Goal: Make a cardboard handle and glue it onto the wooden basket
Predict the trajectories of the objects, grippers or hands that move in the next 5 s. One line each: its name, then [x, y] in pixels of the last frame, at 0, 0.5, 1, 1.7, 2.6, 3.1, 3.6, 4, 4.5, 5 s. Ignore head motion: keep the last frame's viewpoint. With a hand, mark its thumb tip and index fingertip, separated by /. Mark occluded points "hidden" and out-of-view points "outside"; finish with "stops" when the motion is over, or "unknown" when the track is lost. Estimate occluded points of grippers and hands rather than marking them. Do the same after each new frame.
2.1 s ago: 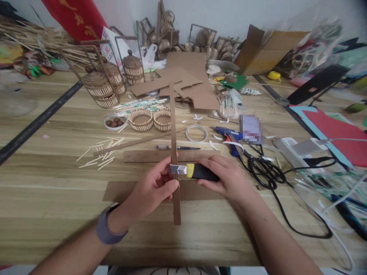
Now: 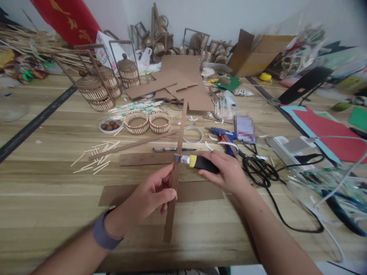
black and yellow utility knife: [198, 162] [211, 153] [200, 163] [211, 145] [212, 156] stops
narrow cardboard strip: [178, 162] [180, 163] [180, 164] [184, 159] [213, 149] [228, 141] [252, 121] [256, 119] [231, 121] [217, 130]
wide cardboard strip: [162, 193] [162, 193] [162, 193] [162, 193] [162, 193] [156, 193] [158, 162] [185, 85] [194, 111] [194, 111]
left hand: [180, 195]/[186, 165] [181, 196]/[184, 162] [183, 196]/[186, 165] [180, 186]/[185, 178] [181, 190]/[180, 179] [168, 204]/[175, 188] [168, 172]/[179, 167] [187, 106]/[201, 100] [182, 181]/[190, 180] [180, 186]/[187, 188]
right hand: [200, 167]/[199, 156] [206, 162]/[205, 152] [200, 171]/[198, 159] [208, 150]/[212, 144] [203, 159]/[201, 166] [219, 146]/[219, 158] [239, 137]/[228, 147] [246, 137]/[235, 143] [243, 149]/[233, 146] [240, 152]/[232, 155]

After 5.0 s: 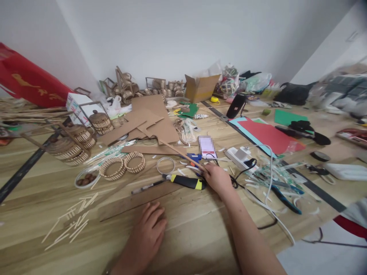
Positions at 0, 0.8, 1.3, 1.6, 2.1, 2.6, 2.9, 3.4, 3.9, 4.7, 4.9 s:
black and yellow utility knife: [185, 182] [183, 181] [180, 192] [172, 220] stops
narrow cardboard strip: [185, 156] [171, 173] [168, 186] [150, 221] [164, 179] [165, 171] [167, 172] [167, 173] [171, 169] [173, 173] [174, 170]
round wooden basket: [113, 169] [113, 169] [113, 169] [113, 169] [113, 169] [112, 167] [113, 167] [113, 167] [114, 168] [102, 200] [117, 218]
round wooden basket: [135, 162] [135, 162] [135, 162] [135, 162] [135, 162] [135, 162] [135, 162] [135, 162] [135, 162] [138, 191] [150, 210]
medium-width cardboard strip: [147, 197] [147, 197] [147, 197] [147, 197] [147, 197] [147, 197] [147, 197] [147, 197] [147, 197] [143, 181] [142, 178]
black and clear pen: [150, 186] [150, 186] [150, 186] [150, 186] [150, 186] [150, 186] [150, 186] [150, 186] [150, 186] [149, 174] [149, 172]
left hand: [160, 223]/[168, 222] [162, 225]/[167, 222] [130, 224]/[135, 218] [102, 215]/[106, 211] [120, 178]/[123, 169] [130, 170]/[131, 161] [129, 170]/[130, 166] [127, 170]/[130, 165] [132, 170]/[131, 169] [125, 208]/[125, 208] [135, 226]/[136, 227]
right hand: [205, 171]/[202, 174] [187, 185]/[185, 176] [186, 196]/[182, 191] [182, 219]/[176, 215] [181, 185]/[181, 188] [182, 180]/[187, 186] [182, 180]/[186, 186] [182, 181]/[187, 187] [185, 177]/[185, 174] [161, 188]/[158, 180] [160, 179]/[158, 171]

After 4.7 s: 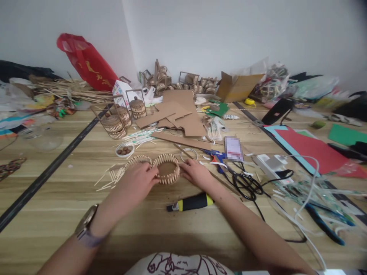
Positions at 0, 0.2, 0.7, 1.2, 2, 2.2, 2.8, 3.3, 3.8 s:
narrow cardboard strip: [198, 163] [199, 160] [198, 160] [205, 165] [205, 165] [205, 165] [204, 165] [197, 158] [202, 156]
round wooden basket: [138, 167] [146, 185] [153, 183] [153, 183] [172, 176] [171, 175] [137, 165] stops
round wooden basket: [166, 169] [173, 187] [178, 185] [177, 185] [179, 187] [177, 186] [171, 182] stops
left hand: [156, 178]/[155, 179] [160, 195]/[161, 196] [167, 193]/[168, 193] [156, 195]/[158, 189] [169, 187]/[171, 192] [169, 186]/[170, 190] [139, 172]/[138, 174] [143, 154]/[141, 155] [148, 152]/[146, 148]
right hand: [182, 174]/[179, 166] [182, 166]/[180, 159] [196, 163]/[195, 159] [189, 188]/[183, 180] [185, 189]/[181, 171] [191, 181]/[188, 171] [212, 172]/[211, 172] [213, 168]/[211, 171] [215, 167]/[212, 169]

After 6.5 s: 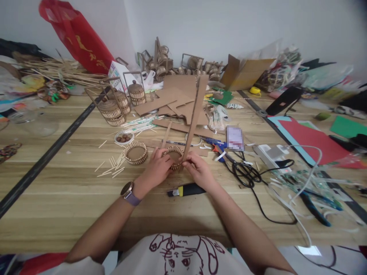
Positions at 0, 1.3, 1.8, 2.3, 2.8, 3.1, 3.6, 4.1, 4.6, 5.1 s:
black and yellow utility knife: [190, 189] [190, 189] [195, 182] [186, 182] [186, 185] [187, 185] [184, 183] [192, 183] [194, 193] [194, 193]
narrow cardboard strip: [194, 122] [195, 143] stops
narrow cardboard strip: [166, 137] [157, 135] [155, 136] [165, 138] [169, 137] [170, 138] [170, 139] [162, 137] stops
left hand: [170, 168]/[177, 164] [158, 173]/[153, 172] [163, 170]/[159, 163] [167, 176]/[167, 163] [168, 179]/[169, 165] [167, 179]/[169, 167] [167, 177]/[167, 168] [165, 174]/[162, 165] stops
right hand: [182, 161]/[180, 164] [195, 178]/[191, 168] [197, 187]/[194, 178] [187, 187]/[186, 177] [189, 190]/[186, 181] [188, 189]/[186, 180] [185, 189]/[185, 178] [192, 189]/[189, 177] [230, 149]/[226, 147] [242, 133]/[241, 129]

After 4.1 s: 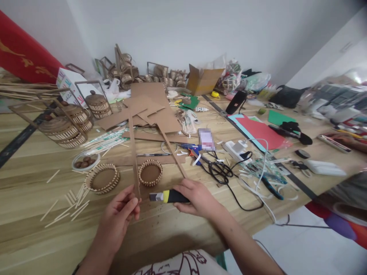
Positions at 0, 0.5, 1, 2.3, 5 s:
black and yellow utility knife: [174, 196] [178, 208] stops
right hand: [175, 204]/[170, 191] [204, 152]/[200, 150] [211, 133]/[210, 130] [206, 137]/[210, 124] outside/[178, 266]

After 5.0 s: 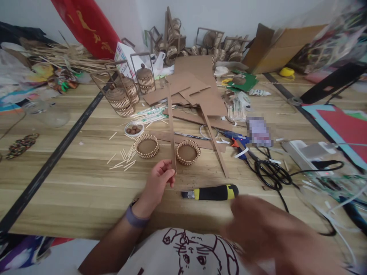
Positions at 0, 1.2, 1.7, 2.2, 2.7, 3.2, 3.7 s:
black and yellow utility knife: [210, 193] [195, 177] [197, 177] [200, 175] [197, 178] [198, 177] [201, 176]
narrow cardboard strip: [171, 131] [175, 130] [177, 130] [179, 128] [181, 129] [184, 133] [185, 133]
left hand: [175, 170]/[172, 164] [180, 171]/[177, 163] [180, 172]/[179, 164] [180, 172]/[177, 164] [181, 173]/[180, 165] stops
right hand: [237, 268]/[218, 246] [191, 183]/[192, 168] [193, 183]/[194, 169] [196, 181]/[196, 168] [193, 184]/[194, 172] [194, 184]/[194, 171] [197, 183]/[197, 170]

